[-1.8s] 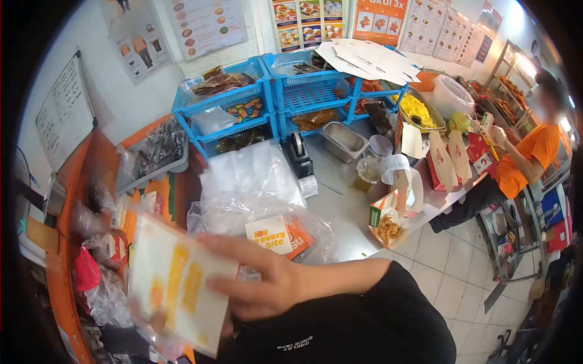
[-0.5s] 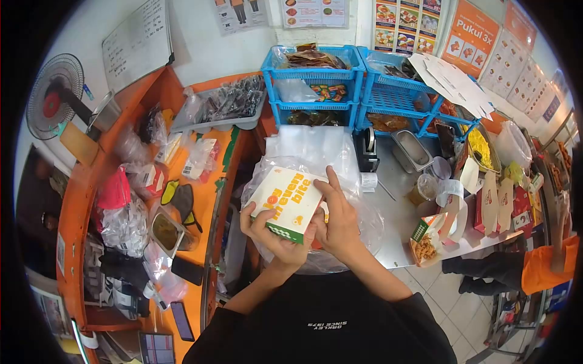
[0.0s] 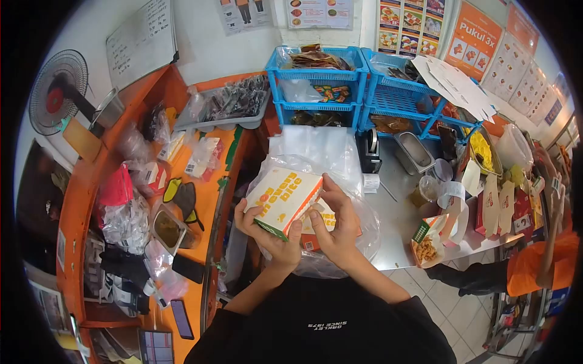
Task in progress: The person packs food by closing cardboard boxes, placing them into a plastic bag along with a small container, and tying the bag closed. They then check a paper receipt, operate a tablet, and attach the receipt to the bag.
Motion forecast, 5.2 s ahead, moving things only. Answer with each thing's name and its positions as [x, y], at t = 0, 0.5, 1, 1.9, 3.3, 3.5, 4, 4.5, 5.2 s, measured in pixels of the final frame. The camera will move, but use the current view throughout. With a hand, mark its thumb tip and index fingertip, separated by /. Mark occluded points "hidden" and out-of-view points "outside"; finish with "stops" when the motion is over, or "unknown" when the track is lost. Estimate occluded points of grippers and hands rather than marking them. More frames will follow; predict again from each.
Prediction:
white 'joy in every bite' food box: [284, 200] [305, 244] [315, 264] [319, 231] [224, 195] [236, 176] [277, 174] [261, 184] [313, 231]
clear sauce packet: hidden hidden hidden hidden hidden hidden [299, 197] [284, 201] [329, 242]
left hand: [299, 218]/[255, 203] [293, 274]/[237, 200] [295, 264]/[231, 218] [329, 241]/[261, 220] [258, 222]/[205, 221] [271, 206]/[203, 193] [296, 215]/[235, 178] [287, 228]/[218, 191] [318, 259]/[259, 211]
right hand: [313, 209]/[322, 189] [352, 290]/[374, 275] [379, 308]/[407, 291] [337, 147]/[342, 150] [411, 103]/[417, 103] [406, 103]/[403, 103] [368, 158]/[350, 138] [383, 215]/[379, 215] [330, 263]/[345, 200]

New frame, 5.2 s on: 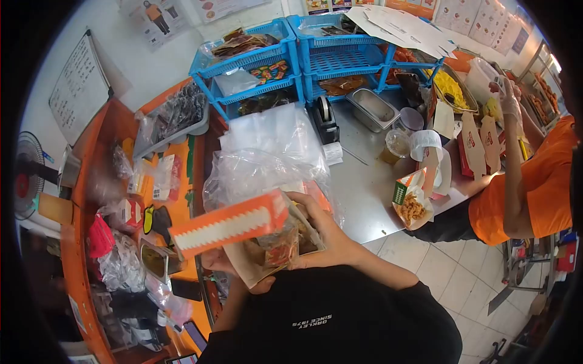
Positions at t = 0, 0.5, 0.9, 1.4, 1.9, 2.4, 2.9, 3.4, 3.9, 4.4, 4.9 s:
white 'joy in every bite' food box: [260, 237] [260, 223] [258, 210] [265, 207] [284, 200] [280, 193] [280, 197] [286, 192] [286, 188] [289, 186] [296, 190]
clear sauce packet: [281, 244] hidden hidden hidden hidden [286, 195] hidden hidden hidden hidden hidden
left hand: [277, 262]/[201, 232] [260, 232]/[203, 209] [259, 222]/[211, 198] [262, 220]/[216, 192] [285, 220]/[253, 186] [251, 181]/[244, 159] [273, 227]/[267, 202] [294, 210]/[278, 179] [291, 194]/[289, 163] [292, 191]/[287, 162] [311, 206]/[299, 170]
right hand: [287, 266]/[286, 193] [341, 219]/[341, 195] [398, 272]/[408, 279] [398, 267]/[412, 264] [306, 212]/[310, 179] [297, 213]/[305, 184] [284, 216]/[303, 176] [307, 204]/[311, 179] [301, 188]/[304, 175] [306, 191]/[302, 180] [318, 202]/[309, 194]

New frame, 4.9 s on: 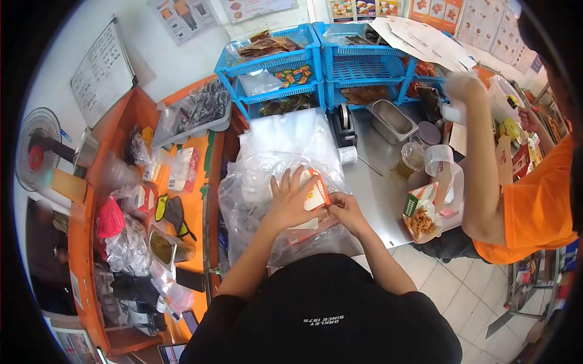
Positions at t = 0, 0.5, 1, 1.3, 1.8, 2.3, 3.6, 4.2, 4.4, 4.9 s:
white 'joy in every bite' food box: [310, 193] [303, 195] [287, 188] [288, 187] [255, 185] [245, 181] [269, 187] [251, 176] [253, 177] [257, 182]
left hand: [322, 210]/[315, 174] [314, 220]/[302, 172] [294, 210]/[273, 177] [290, 217]/[275, 185] [267, 206]/[243, 188] [252, 197]/[228, 184] [245, 192]/[252, 180] [248, 194]/[230, 182] [252, 194]/[232, 183] [261, 209]/[238, 191]
right hand: [330, 207]/[322, 199] [319, 193]/[324, 183] [312, 183]/[313, 165] [312, 182]/[310, 162] [362, 127]/[358, 130] [347, 140]/[349, 143] [276, 191]/[324, 133] [293, 194]/[325, 145] [277, 200]/[298, 151] [272, 198]/[305, 147]

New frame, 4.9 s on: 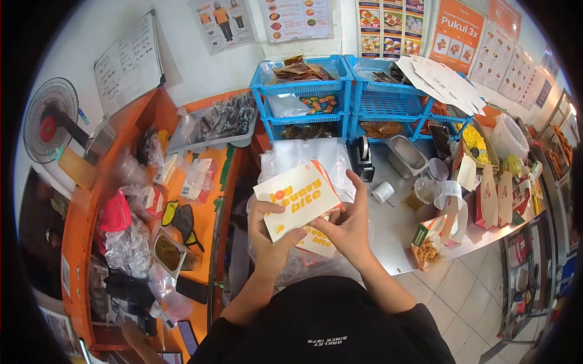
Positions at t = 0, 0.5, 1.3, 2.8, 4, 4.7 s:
white 'joy in every bite' food box: [296, 200] [320, 213] [313, 225] [317, 230] stops
left hand: [302, 226]/[280, 206] [304, 238]/[282, 187] [310, 227]/[292, 202] [199, 177]/[203, 173] [191, 137]/[191, 138] [264, 183]/[266, 158]
right hand: [310, 217]/[343, 173] [337, 215]/[339, 196] [331, 208]/[332, 202] [440, 145]/[436, 148] [406, 225]/[403, 228] [291, 146]/[289, 136]

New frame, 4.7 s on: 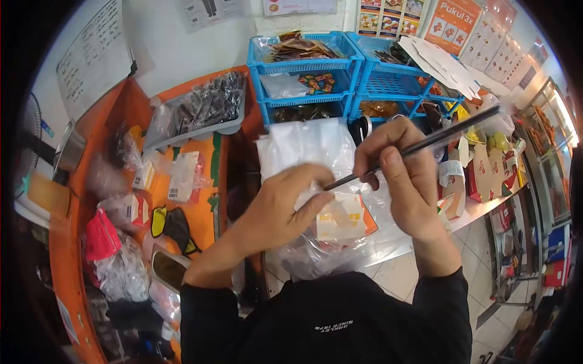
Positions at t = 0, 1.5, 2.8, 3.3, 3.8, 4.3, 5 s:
clear plastic carrier bag: [328, 232] [317, 228] [292, 229] [324, 228] stops
wrapped black straw: [410, 150] [401, 214] hidden hidden hidden hidden hidden
white paper receipt: [390, 172] [390, 172] [390, 172] [390, 117] [394, 120] [390, 120] [375, 124]
left hand: [321, 189]/[319, 157] [273, 204]/[284, 197] [286, 164]/[279, 169] [360, 145]/[348, 111] [388, 144]/[362, 96] [385, 144]/[359, 98] [294, 128]/[285, 115]
right hand: [383, 150]/[373, 135] [380, 188]/[370, 189] [330, 208]/[325, 207] [391, 111]/[387, 114] [391, 89]/[385, 90] [386, 89]/[380, 91] [370, 131]/[374, 127]

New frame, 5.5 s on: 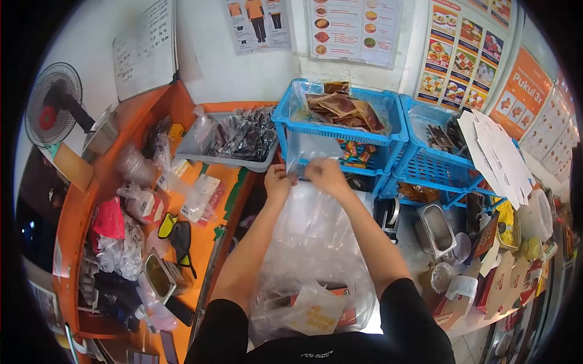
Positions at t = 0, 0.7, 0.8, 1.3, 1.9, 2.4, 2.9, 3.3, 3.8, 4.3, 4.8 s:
white 'joy in every bite' food box: [316, 309] [316, 309] [316, 309] [316, 309] [316, 309] [316, 309] [311, 340] [324, 324] [333, 310] [326, 304] [428, 274]
orange cardboard food box: [341, 308] [341, 308] [341, 308] [341, 308] [341, 308] [341, 308] [347, 311] [353, 315] [360, 318] [356, 303] [410, 313]
clear plastic carrier bag: [312, 293] [312, 293] [312, 293] [312, 293] [306, 291] [317, 294] [319, 322] [284, 328] [324, 302] [319, 287] [399, 274]
thin clear plastic glove: [305, 155] [301, 159] [303, 162] [347, 233] hidden hidden hidden hidden hidden hidden hidden
clear lidded plastic cup: [268, 330] [268, 330] [268, 330] [268, 330] [268, 330] [268, 330] hidden hidden hidden [295, 316] hidden
left hand: [295, 170]/[284, 164] [297, 166]/[298, 165] [293, 167]/[292, 166] [283, 263]/[277, 238] [251, 305]/[258, 294] [223, 310]/[229, 299] [251, 361]/outside [305, 331]/[344, 299] [317, 343]/[339, 339] [354, 309]/[343, 307] [516, 279]/[471, 304]
right hand: [306, 178]/[306, 176] [307, 179]/[301, 170] [314, 162]/[312, 149] [340, 229]/[332, 221] [258, 291]/[258, 279] [395, 342]/[416, 325] outside/[266, 334] [257, 351]/[229, 334] [281, 239]/[275, 238] [411, 301]/[420, 291] [420, 340]/[442, 313]

